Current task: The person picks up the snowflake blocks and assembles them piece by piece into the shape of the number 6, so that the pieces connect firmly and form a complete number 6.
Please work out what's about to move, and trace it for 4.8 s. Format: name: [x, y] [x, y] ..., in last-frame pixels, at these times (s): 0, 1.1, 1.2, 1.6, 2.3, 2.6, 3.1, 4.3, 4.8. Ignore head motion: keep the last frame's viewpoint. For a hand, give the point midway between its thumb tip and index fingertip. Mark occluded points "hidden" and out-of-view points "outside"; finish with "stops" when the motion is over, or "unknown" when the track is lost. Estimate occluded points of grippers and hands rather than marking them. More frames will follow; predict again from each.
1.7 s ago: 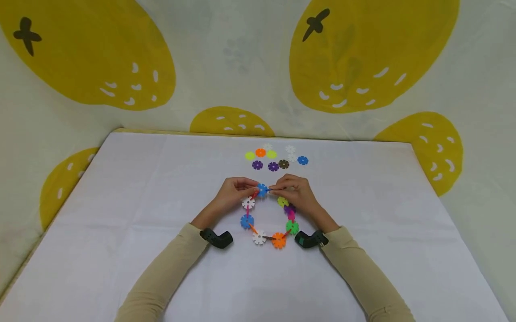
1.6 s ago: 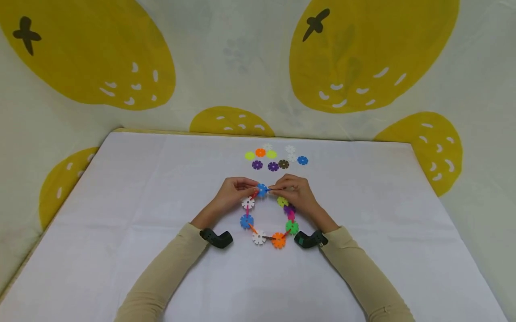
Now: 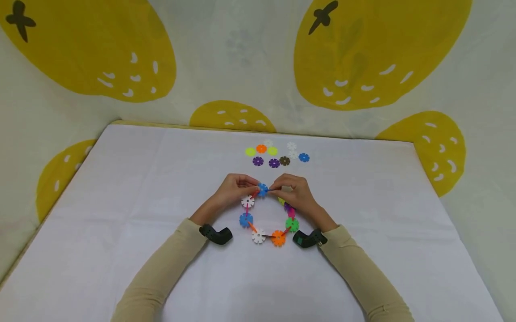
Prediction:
brown snowflake block: [285, 161] [285, 161] [285, 161] [285, 161] [284, 160] [285, 162] [286, 170] [275, 182] [272, 184]
right hand: [277, 192] [290, 193] [290, 192] [289, 185] [290, 161] [291, 163] [294, 170] [283, 178] [280, 181]

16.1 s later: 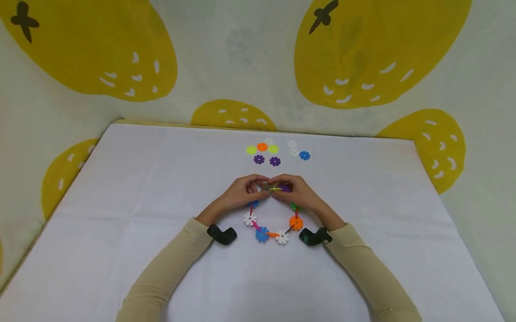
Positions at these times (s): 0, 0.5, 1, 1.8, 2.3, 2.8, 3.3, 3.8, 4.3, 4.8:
blue snowflake block: [304, 156] [304, 156] [304, 156] [304, 156] [304, 155] [303, 160] [291, 171] [278, 179] [274, 183] [270, 184]
right hand: [276, 189] [301, 186] [304, 213] [313, 162] [313, 156] [313, 159] [300, 169] [285, 177] [282, 181] [278, 183]

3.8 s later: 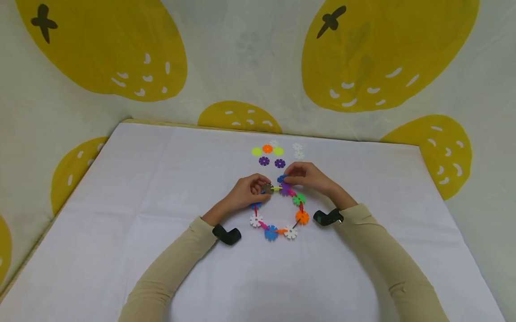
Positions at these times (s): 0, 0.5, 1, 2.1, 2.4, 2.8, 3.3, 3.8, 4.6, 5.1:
blue snowflake block: [283, 180] [279, 184] [275, 185] stops
purple snowflake block: [280, 163] [280, 163] [280, 163] [280, 163] [280, 163] [279, 163] [280, 168] [281, 172] [280, 179] [279, 181]
right hand: [290, 179] [287, 182] [283, 184] [285, 177] [285, 169] [286, 162] [288, 167] [287, 169] [286, 174] [286, 176]

